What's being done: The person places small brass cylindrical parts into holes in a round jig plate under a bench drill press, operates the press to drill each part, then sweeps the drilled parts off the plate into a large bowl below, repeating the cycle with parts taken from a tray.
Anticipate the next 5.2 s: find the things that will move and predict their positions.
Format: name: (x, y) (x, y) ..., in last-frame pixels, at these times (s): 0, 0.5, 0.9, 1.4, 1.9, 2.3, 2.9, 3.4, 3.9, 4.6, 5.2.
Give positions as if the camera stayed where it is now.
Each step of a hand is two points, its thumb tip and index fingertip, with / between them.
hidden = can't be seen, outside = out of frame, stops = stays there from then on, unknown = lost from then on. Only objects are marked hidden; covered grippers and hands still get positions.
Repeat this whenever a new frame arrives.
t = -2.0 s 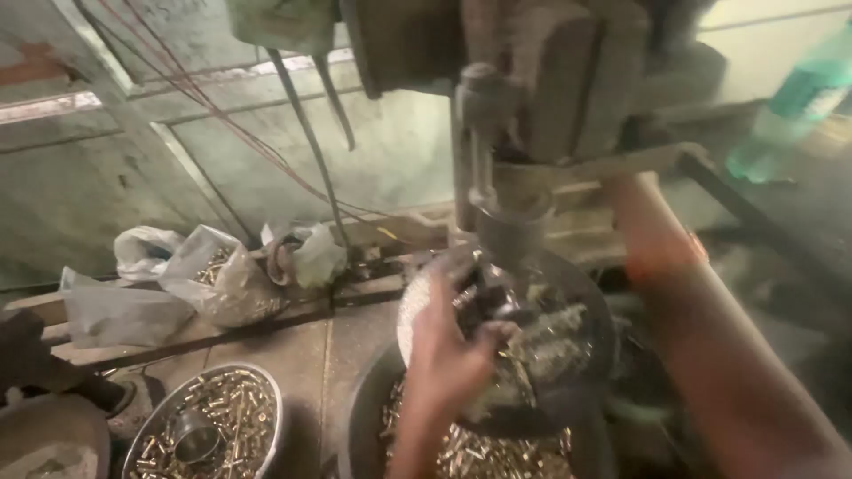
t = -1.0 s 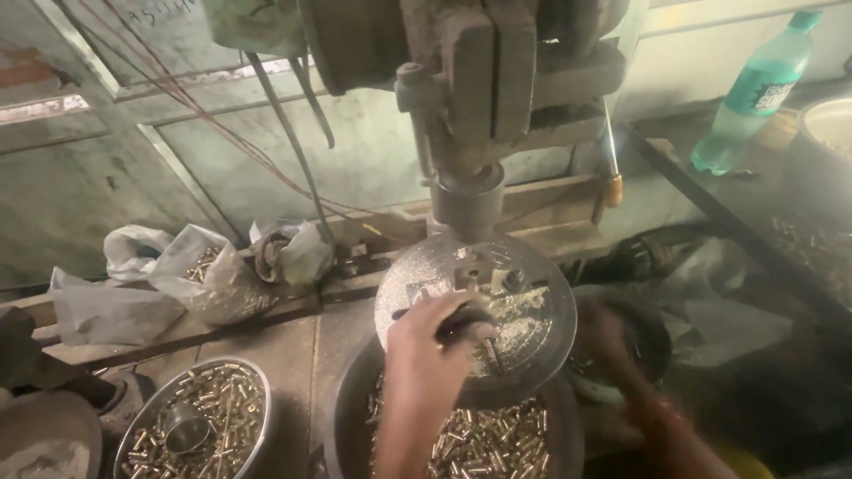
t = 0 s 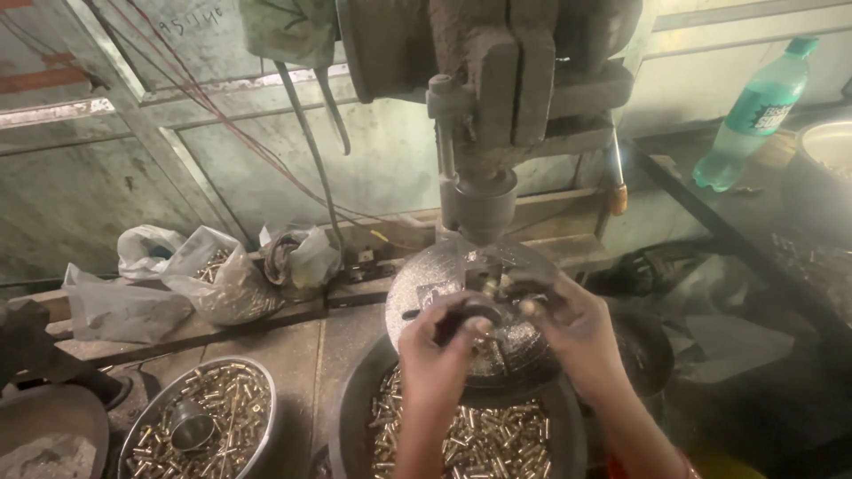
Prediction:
round steel holder knob: (479, 314) (489, 292) (491, 299) (492, 294) (487, 310) (459, 331) (493, 332) (492, 307) (482, 294) stops
drill press feed lever with orange grip: (619, 198) (619, 198) (631, 157) (615, 167) (623, 198) (623, 198) (623, 198) (623, 198) (617, 157) (618, 193) (601, 191)
small brass cylinder: hidden hidden hidden hidden hidden (588, 282) (520, 320) hidden hidden hidden hidden
left hand: (485, 316)/(483, 298) (478, 295)/(435, 234) (490, 311)/(464, 244) (483, 301)/(447, 255) (489, 322)/(492, 288) (469, 341)/(469, 309) (498, 333)/(507, 317) (481, 325)/(490, 286) (482, 303)/(464, 238) (484, 307)/(474, 267) (490, 307)/(490, 281)
right hand: (520, 303)/(518, 276) (539, 299)/(539, 282) (582, 130)/(582, 129) (584, 151)/(588, 140) (595, 353)/(585, 354) (606, 286)/(597, 276) (540, 314)/(529, 301) (535, 317)/(524, 297) (580, 141)/(592, 99) (576, 208)/(569, 197) (577, 342)/(577, 342)

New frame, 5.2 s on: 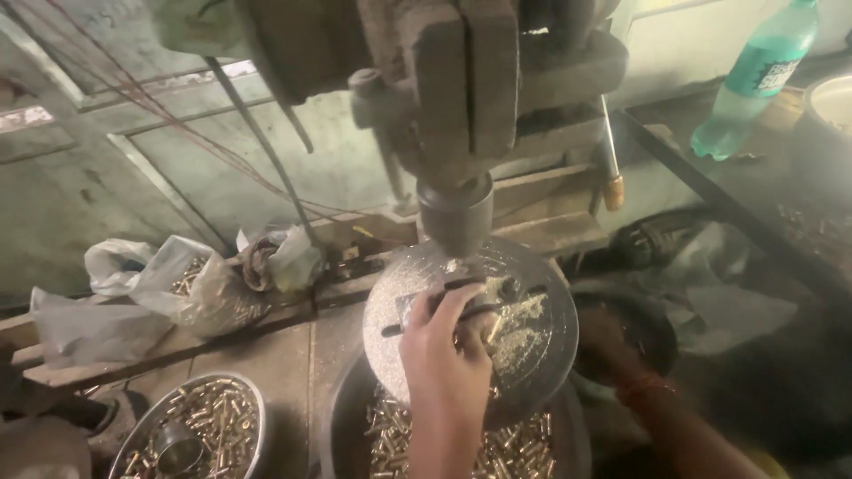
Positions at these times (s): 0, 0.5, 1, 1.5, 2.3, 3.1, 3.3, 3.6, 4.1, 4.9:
round steel holder knob: (477, 310) (464, 328) (485, 335) (460, 315) (471, 320) (481, 317) (474, 319) (464, 324) (476, 332) (464, 329)
small brass cylinder: hidden (572, 289) (518, 311) (464, 286) hidden hidden hidden hidden hidden hidden
small brass cylinder: hidden hidden hidden hidden hidden hidden hidden hidden (580, 285) (501, 305)
left hand: (481, 319)/(479, 291) (470, 336)/(476, 307) (487, 340)/(497, 314) (455, 326)/(458, 294) (478, 327)/(443, 254) (484, 327)/(481, 293) (483, 325)/(478, 293) (484, 334)/(477, 300) (484, 341)/(489, 313) (466, 334)/(474, 307)
right hand: (575, 333)/(574, 332) (591, 290)/(586, 280) (536, 295)/(530, 285) (533, 295)/(524, 270) (552, 99)/(571, 82) (607, 325)/(611, 324) (589, 333)/(588, 326) (577, 337)/(578, 329) (594, 280)/(600, 277) (523, 308)/(516, 294)

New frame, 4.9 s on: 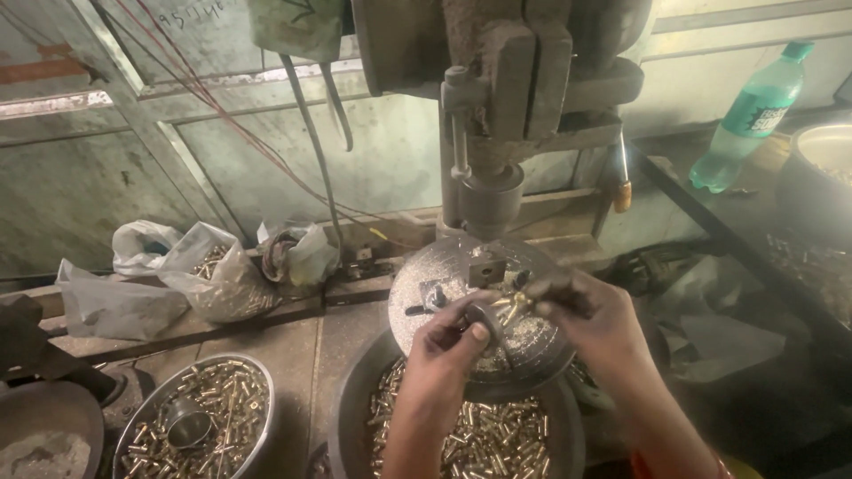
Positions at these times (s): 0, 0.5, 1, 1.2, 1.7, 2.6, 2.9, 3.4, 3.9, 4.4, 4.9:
round steel holder knob: (482, 323) (496, 329) (491, 297) (492, 294) (490, 303) (496, 312) (480, 336) (501, 328) (489, 318) (497, 291) (499, 314)
small brass cylinder: (518, 305) (521, 316) (500, 288) (491, 277) hidden hidden hidden hidden hidden hidden hidden
small brass cylinder: hidden hidden hidden hidden hidden hidden hidden (533, 313) (497, 292) (496, 277) hidden
left hand: (484, 328)/(492, 304) (500, 330)/(509, 316) (477, 307)/(485, 283) (477, 301)/(440, 249) (492, 315)/(464, 240) (492, 319)/(498, 289) (496, 347)/(495, 308) (509, 335)/(515, 305) (489, 331)/(488, 301) (502, 301)/(455, 228) (504, 322)/(466, 252)
right hand: (538, 309)/(532, 296) (531, 310)/(524, 292) (534, 305)/(527, 281) (539, 311)/(531, 289) (577, 124)/(578, 118) (586, 350)/(578, 351) (592, 323)/(584, 308) (546, 312)/(541, 295) (537, 301)/(518, 287) (558, 301)/(568, 284) (592, 121)/(597, 109)

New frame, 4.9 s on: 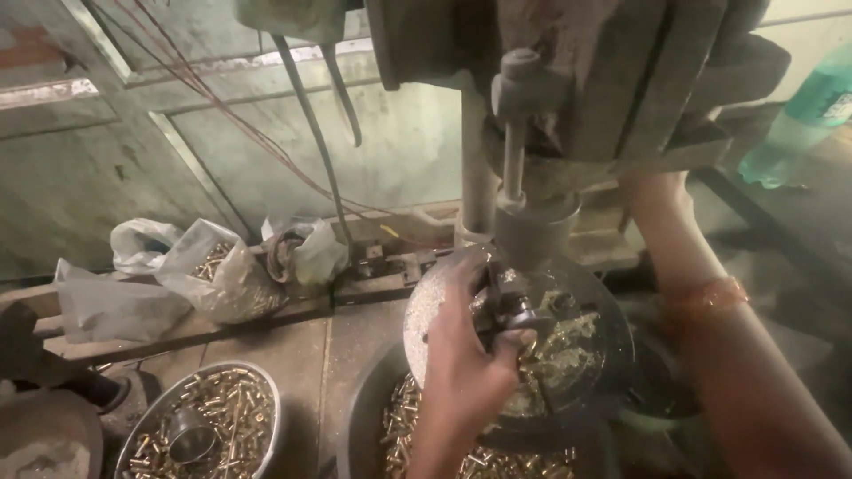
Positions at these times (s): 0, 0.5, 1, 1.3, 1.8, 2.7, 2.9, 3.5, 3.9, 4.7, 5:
round steel holder knob: (518, 319) (513, 296) (519, 314) (519, 310) (512, 306) (509, 341) (495, 313) (507, 299) (512, 307) (518, 310) (505, 320)
drill press feed lever with orange grip: (695, 202) (695, 202) (695, 202) (695, 202) (695, 202) (695, 202) (695, 202) (670, 155) (670, 171) (670, 202) (670, 202)
small brass cylinder: hidden hidden hidden hidden hidden (535, 323) (506, 287) hidden hidden hidden hidden
left hand: (523, 328)/(483, 250) (507, 308)/(505, 269) (513, 323)/(521, 287) (517, 317)/(517, 282) (523, 311)/(527, 291) (516, 347)/(525, 323) (490, 322)/(494, 292) (505, 312)/(466, 225) (510, 314)/(475, 248) (508, 323)/(519, 284) (523, 328)/(515, 295)
right hand: (623, 103)/(629, 89) (598, 260)/(585, 253) (587, 356)/(581, 350) (591, 351)/(587, 345) (599, 339)/(599, 330) (552, 322)/(544, 305) (561, 315)/(557, 284) (621, 117)/(639, 79) (590, 121)/(598, 98) (609, 344)/(597, 343) (606, 350)/(613, 336)

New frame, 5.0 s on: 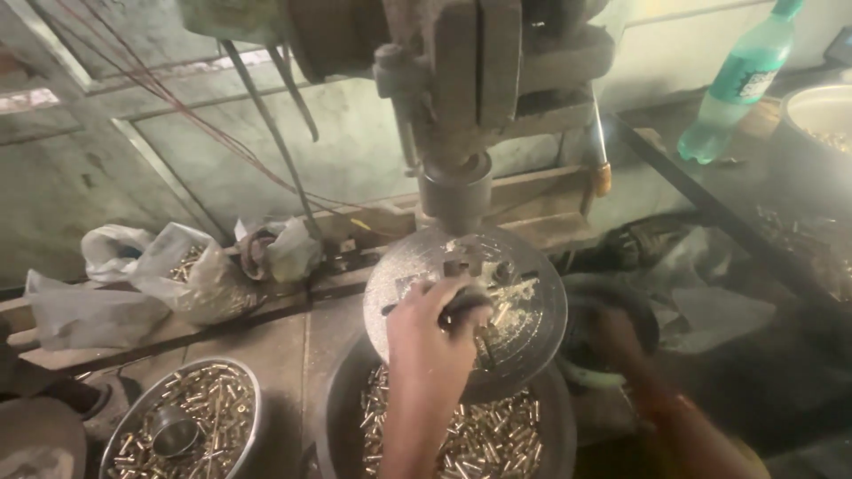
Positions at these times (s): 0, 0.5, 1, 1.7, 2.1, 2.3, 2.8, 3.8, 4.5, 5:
round steel holder knob: (465, 305) (479, 321) (461, 301) (465, 282) (476, 296) (472, 299) (469, 296) (454, 328) (463, 307) (471, 287)
small brass cylinder: hidden hidden hidden hidden hidden hidden hidden (578, 284) (474, 278) hidden
left hand: (482, 311)/(472, 280) (487, 332)/(493, 304) (465, 307)/(455, 280) (466, 289)/(420, 217) (475, 303)/(442, 246) (473, 305)/(439, 251) (469, 307)/(474, 277) (467, 335)/(468, 303) (467, 319)/(469, 285) (471, 291)/(425, 225)
right hand: (578, 329)/(584, 315) (540, 301)/(538, 288) (520, 302)/(507, 266) (585, 148)/(631, 94) (559, 80)/(569, 62) (557, 89)/(556, 82) (578, 324)/(571, 319) (597, 278)/(592, 272) (515, 289)/(512, 266) (521, 299)/(520, 280)

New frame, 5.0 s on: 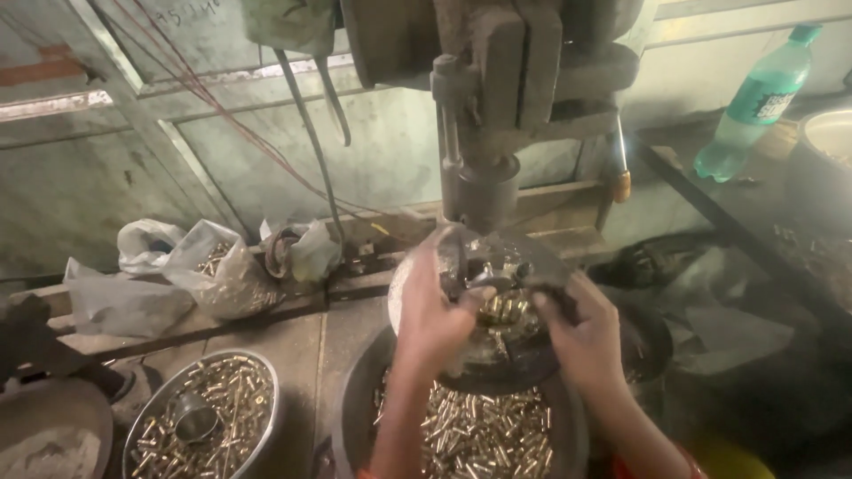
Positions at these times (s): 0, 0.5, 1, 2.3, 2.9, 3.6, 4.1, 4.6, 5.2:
round steel holder knob: (490, 285) (487, 294) (493, 302) (461, 336) (432, 318) (465, 320) (496, 381) (508, 382) (523, 403)
drill press feed lever with orange grip: (623, 186) (623, 173) (623, 162) (620, 205) stops
small brass cylinder: hidden hidden hidden hidden hidden hidden (577, 358) (549, 361) (554, 386)
left hand: (491, 288)/(448, 225) (490, 297)/(463, 240) (490, 311)/(456, 260) (470, 349)/(471, 320) (443, 324)/(438, 301) (479, 327)/(473, 291) (501, 388)/(504, 352) (509, 390)/(512, 352) (526, 415)/(531, 382)
right hand: (538, 299)/(537, 281) (569, 112)/(583, 87) (592, 137)/(596, 133) (594, 330)/(593, 337) (595, 368)/(601, 363) (610, 321)/(612, 312) (581, 371)/(574, 342) (556, 379)/(552, 347) (564, 376)/(560, 360)

